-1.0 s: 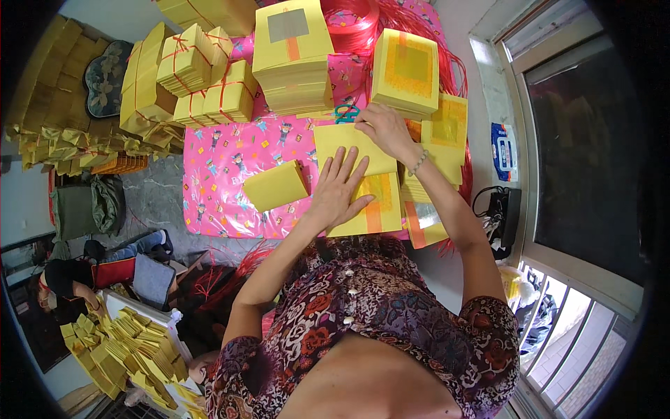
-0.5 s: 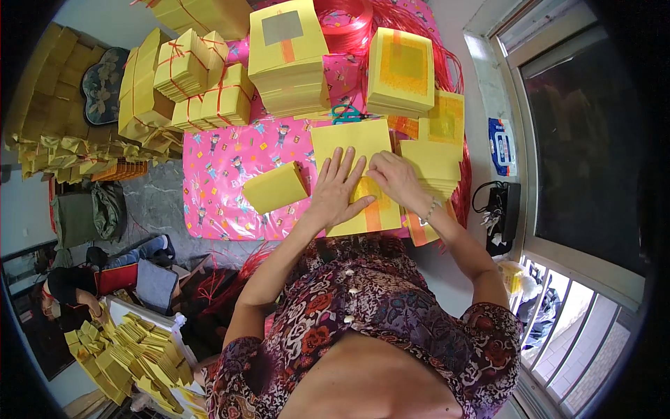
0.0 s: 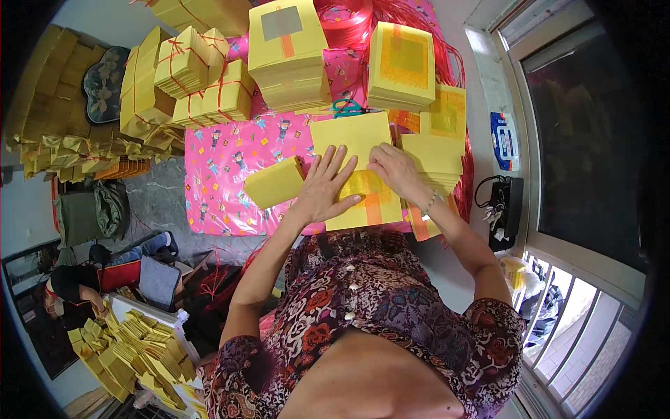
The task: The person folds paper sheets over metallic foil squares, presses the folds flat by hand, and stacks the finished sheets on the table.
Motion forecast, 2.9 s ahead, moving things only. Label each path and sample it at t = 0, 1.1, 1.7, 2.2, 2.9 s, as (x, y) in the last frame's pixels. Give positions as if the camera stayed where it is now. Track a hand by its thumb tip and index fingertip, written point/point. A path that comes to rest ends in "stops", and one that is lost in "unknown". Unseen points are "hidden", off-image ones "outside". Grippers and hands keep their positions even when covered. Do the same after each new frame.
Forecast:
folded yellow paper sheet: (352, 141) (270, 186) (274, 185) stops
right hand: (369, 169)/(376, 161) (371, 170)/(369, 153) (373, 178)/(370, 166) (376, 184)/(373, 172) (389, 222)/(390, 210)

